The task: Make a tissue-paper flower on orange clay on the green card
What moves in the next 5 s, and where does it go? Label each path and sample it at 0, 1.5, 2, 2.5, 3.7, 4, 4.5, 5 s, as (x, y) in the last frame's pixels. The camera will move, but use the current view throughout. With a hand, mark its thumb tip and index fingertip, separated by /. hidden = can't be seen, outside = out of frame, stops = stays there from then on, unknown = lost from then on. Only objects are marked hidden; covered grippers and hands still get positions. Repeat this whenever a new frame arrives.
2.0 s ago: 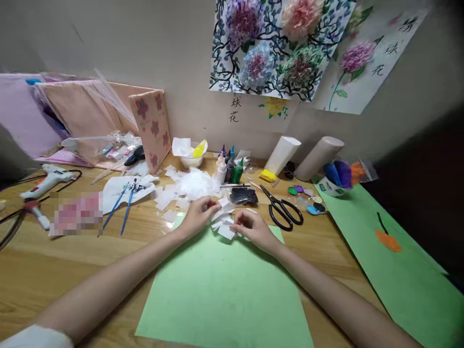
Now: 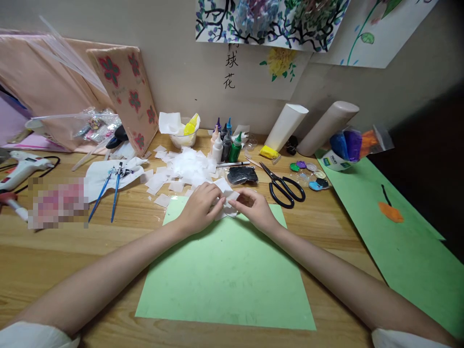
left hand: (224, 199)/(222, 205) (223, 202)/(221, 206) (227, 205)/(226, 201) (216, 193)/(215, 194) (222, 202)/(221, 204) stops
right hand: (229, 201)/(229, 199) (228, 204)/(226, 206) stops

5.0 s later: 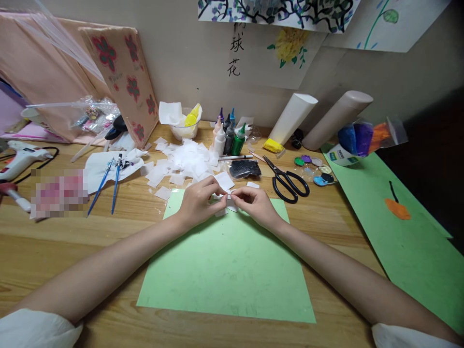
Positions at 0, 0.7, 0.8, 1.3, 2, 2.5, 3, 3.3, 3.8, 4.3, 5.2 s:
left hand: (225, 195)/(224, 197) (227, 197)/(226, 191) (228, 196)/(225, 192) (222, 189)/(222, 190) (223, 187)/(221, 189) (191, 166)/(188, 163) (228, 198)/(227, 196) (227, 197)/(223, 199) (226, 195)/(221, 199) (227, 195)/(227, 196) (191, 163)/(194, 162)

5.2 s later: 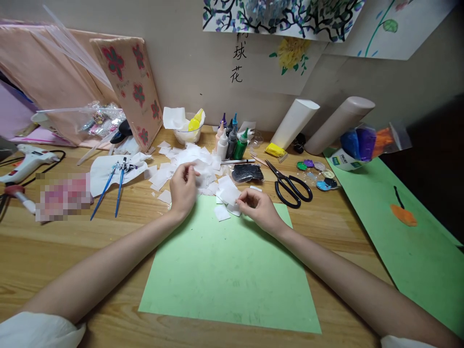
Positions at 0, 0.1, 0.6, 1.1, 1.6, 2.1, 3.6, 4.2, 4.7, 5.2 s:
white tissue paper square: hidden hidden (225, 195) (227, 198) (231, 198) (231, 195) (231, 204) stops
left hand: (194, 167)/(197, 166) (193, 166)/(189, 155) (203, 171)/(201, 163) (223, 199)/(228, 194) (227, 195)/(227, 199) (226, 187)/(226, 188) (229, 200)/(224, 203) (231, 202)/(229, 202) stops
right hand: (235, 202)/(240, 205) (236, 200)/(240, 204) (233, 203)/(230, 199) (234, 205)/(226, 203) (234, 202)/(233, 196) (235, 198)/(235, 202) (233, 202)/(231, 206) (234, 201)/(232, 205) (232, 203)/(232, 206) (236, 199)/(235, 203)

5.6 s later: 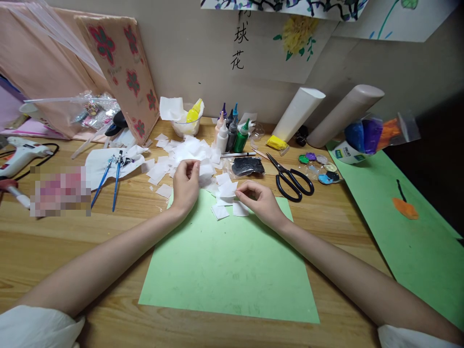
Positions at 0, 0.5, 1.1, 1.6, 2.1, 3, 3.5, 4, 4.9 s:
left hand: (199, 164)/(199, 164) (232, 196)/(230, 191) (228, 193)/(226, 195) (228, 193)/(226, 195) (231, 196)/(231, 195) unknown

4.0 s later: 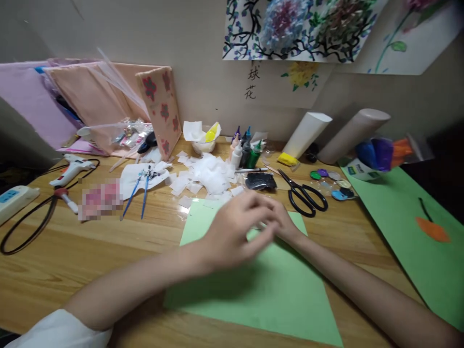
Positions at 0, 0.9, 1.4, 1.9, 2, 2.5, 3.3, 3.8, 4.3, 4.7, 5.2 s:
layered white tissue square: hidden hidden hidden hidden hidden hidden hidden (241, 208) (250, 200) (251, 198) (250, 201)
left hand: (274, 230)/(277, 228) (247, 205)/(244, 208) (246, 204)/(243, 209) (246, 204)/(243, 209) (246, 204)/(243, 209) (250, 209)/(248, 207) (246, 200)/(245, 192) (218, 181)/(218, 174) (248, 203)/(244, 204) (246, 200)/(241, 203) (249, 205)/(245, 205)

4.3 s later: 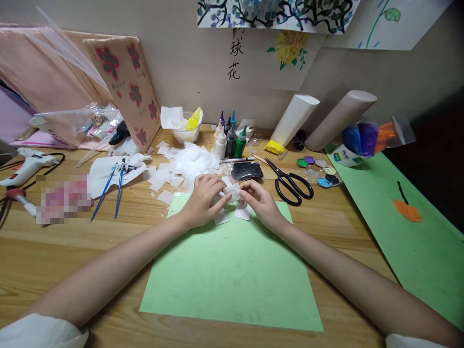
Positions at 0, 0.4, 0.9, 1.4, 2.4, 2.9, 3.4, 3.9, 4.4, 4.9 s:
layered white tissue square: (233, 192) (234, 189) (233, 193) (243, 184) (232, 196) (234, 198) (231, 201) stops
right hand: (240, 192)/(239, 193) (237, 194)/(238, 200) (235, 200)/(238, 190) (242, 188)/(246, 193) (235, 198)/(234, 201) (237, 195)/(232, 203) (233, 201)/(231, 203) stops

